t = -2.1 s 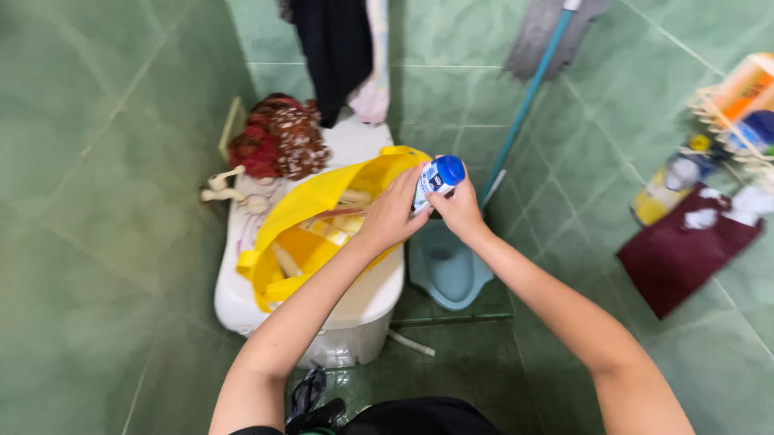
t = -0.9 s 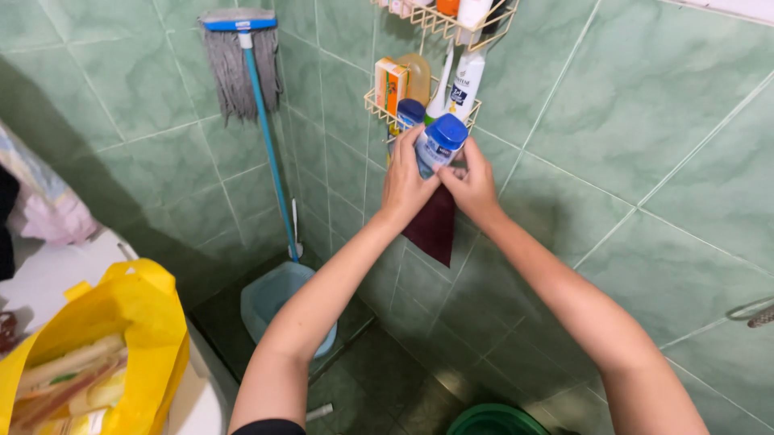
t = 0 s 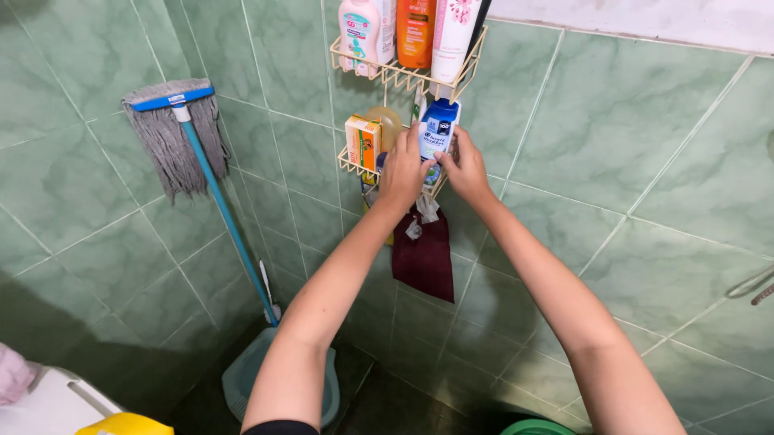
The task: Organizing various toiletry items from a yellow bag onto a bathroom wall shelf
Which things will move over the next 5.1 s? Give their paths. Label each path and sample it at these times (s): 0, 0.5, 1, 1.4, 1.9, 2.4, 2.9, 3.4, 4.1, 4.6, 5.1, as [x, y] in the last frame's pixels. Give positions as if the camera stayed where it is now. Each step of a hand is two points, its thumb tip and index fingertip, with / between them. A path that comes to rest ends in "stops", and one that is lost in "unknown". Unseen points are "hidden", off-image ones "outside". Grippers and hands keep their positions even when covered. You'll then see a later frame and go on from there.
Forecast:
yellow tote bag: [125, 427] [125, 427] [125, 427] [125, 427] [125, 427] [125, 427] [125, 427] outside outside outside outside
left hand: [431, 161]/[416, 122] [434, 165]/[417, 120] [431, 178]/[414, 134] [437, 193]/[435, 150] [438, 225]/[442, 189] [373, 281]/[369, 252] [204, 422]/[191, 399] outside outside outside outside
right hand: [437, 154]/[448, 129] [436, 154]/[453, 121] [440, 162]/[461, 127] [456, 178]/[473, 140] [448, 208]/[456, 176] [378, 258]/[371, 232] [204, 395]/[169, 387] outside outside outside outside

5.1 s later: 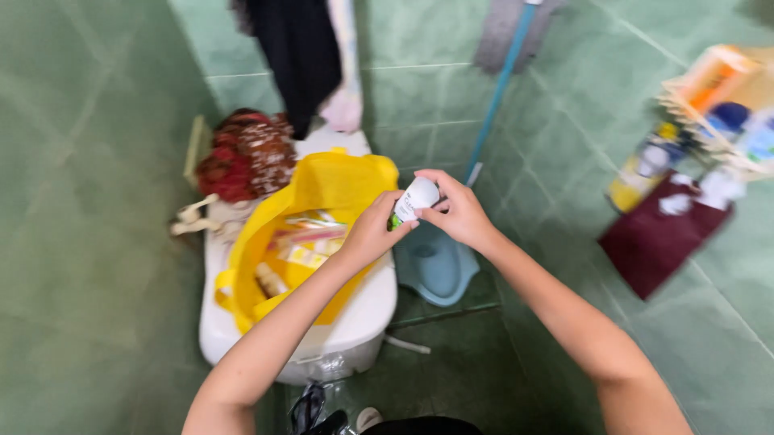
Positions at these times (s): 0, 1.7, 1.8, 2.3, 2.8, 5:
white and green Clear shampoo bottle: [414, 201] outside outside outside outside outside
left hand: [415, 228]/[407, 198] outside outside outside outside outside

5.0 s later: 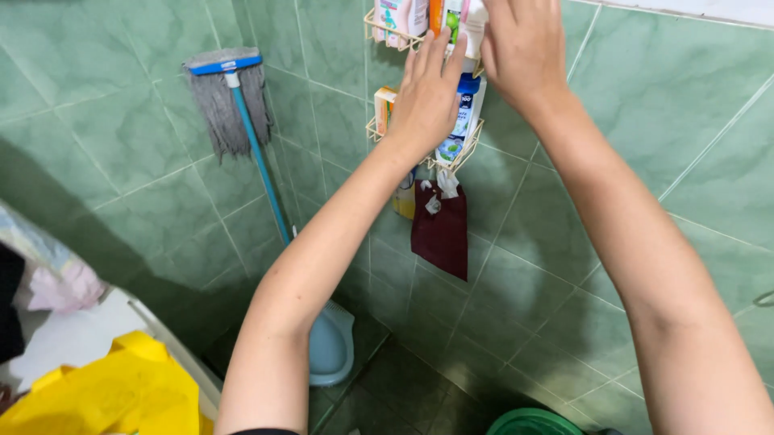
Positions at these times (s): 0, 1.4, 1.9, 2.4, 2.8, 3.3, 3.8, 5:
small pale yellow bottle with white cap: hidden hidden hidden hidden hidden outside [267, 347] [445, 189]
yellow tote bag: [115, 396] [115, 396] [135, 434] outside outside outside stops
left hand: [450, 91]/[462, 36] outside outside outside outside outside [277, 358]/[259, 332] [434, 198]/[433, 174]
right hand: [502, 30]/outside outside outside outside outside outside [283, 346]/[270, 314] [441, 197]/[448, 164]

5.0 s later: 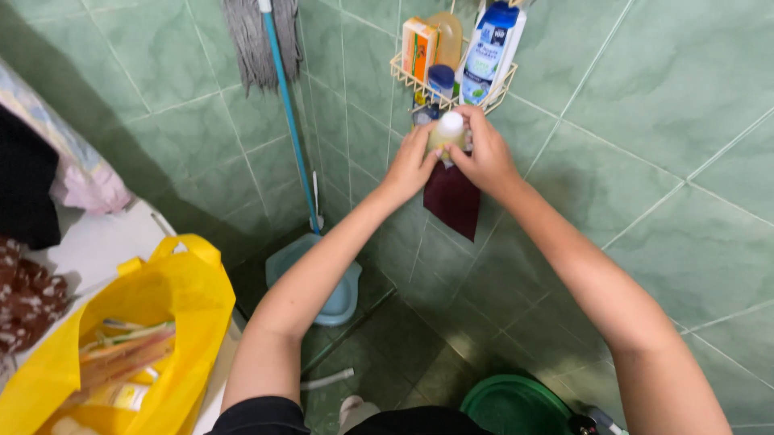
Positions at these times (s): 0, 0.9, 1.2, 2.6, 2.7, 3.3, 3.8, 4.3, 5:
small pale yellow bottle with white cap: [447, 135] [432, 30] [439, 34] [462, 39] stops
yellow tote bag: [127, 350] [127, 350] [127, 350] [127, 350] [127, 350] [127, 350] [127, 350] [127, 350] [167, 347]
left hand: [441, 149]/[443, 123] [443, 64]/[439, 18] [447, 73]/[449, 25] [415, 216]/[415, 218] [408, 235]/[404, 236] [385, 262]/[378, 258] [324, 277]/[317, 263] [155, 348]/[155, 342] [51, 425]/[49, 407]
right hand: [446, 146]/[457, 111] [446, 36]/[448, 7] [459, 30]/[461, 16] [397, 231]/[395, 221] [391, 240]/[387, 232] [386, 258]/[389, 259] [315, 256]/[316, 257] [158, 326]/[139, 337] [128, 409]/[123, 397]

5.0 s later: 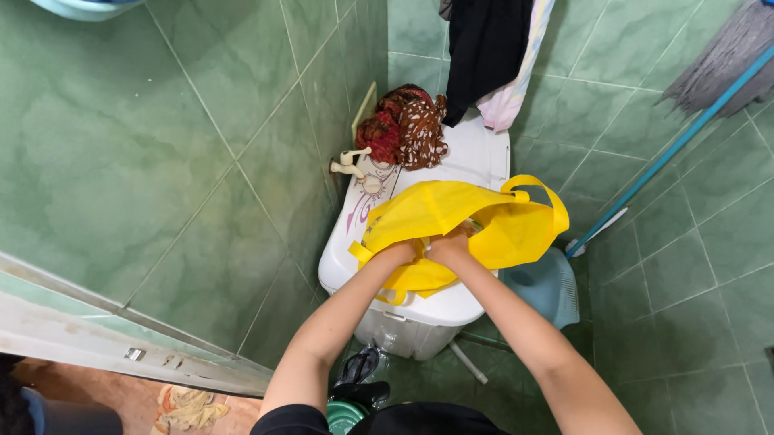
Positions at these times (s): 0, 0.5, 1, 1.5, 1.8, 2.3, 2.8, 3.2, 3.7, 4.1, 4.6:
white and yellow Garnier tube: hidden [441, 227] [506, 212] [601, 233] [713, 286] outside outside outside outside stops
yellow tote bag: [453, 232] [451, 228] [438, 228] [435, 216] stops
left hand: [408, 218]/[409, 208] [431, 227]/[424, 217] [467, 220]/[462, 212] [593, 229]/[591, 209] [704, 293]/[706, 281] outside outside outside outside outside outside
right hand: [412, 244]/[413, 235] [445, 224]/[452, 217] [529, 224]/[530, 218] [595, 260]/[609, 240] [696, 302]/[715, 285] outside outside outside outside outside outside

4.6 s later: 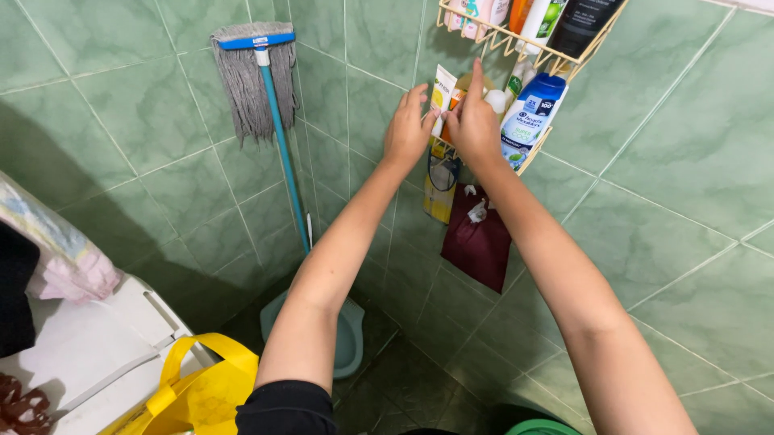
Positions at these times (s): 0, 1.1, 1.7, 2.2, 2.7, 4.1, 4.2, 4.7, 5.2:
white and yellow Garnier tube: [441, 97] [450, 124] stops
small dark red bottle: outside outside outside hidden hidden [374, 397] [402, 391] [495, 363] [524, 304]
yellow tote bag: [187, 393] [187, 393] [187, 393] outside outside outside stops
left hand: [435, 110]/[426, 87] [423, 253]/[421, 229] outside/[216, 434] outside outside [380, 411]/[358, 396] [410, 405]/[388, 391] [504, 384]/[490, 360] [524, 315]/[513, 292]
right hand: [450, 112]/[479, 62] [445, 230]/[425, 226] [267, 394]/[253, 409] outside outside [374, 409]/[368, 388] [404, 401]/[397, 383] [495, 375]/[490, 349] [520, 317]/[524, 287]

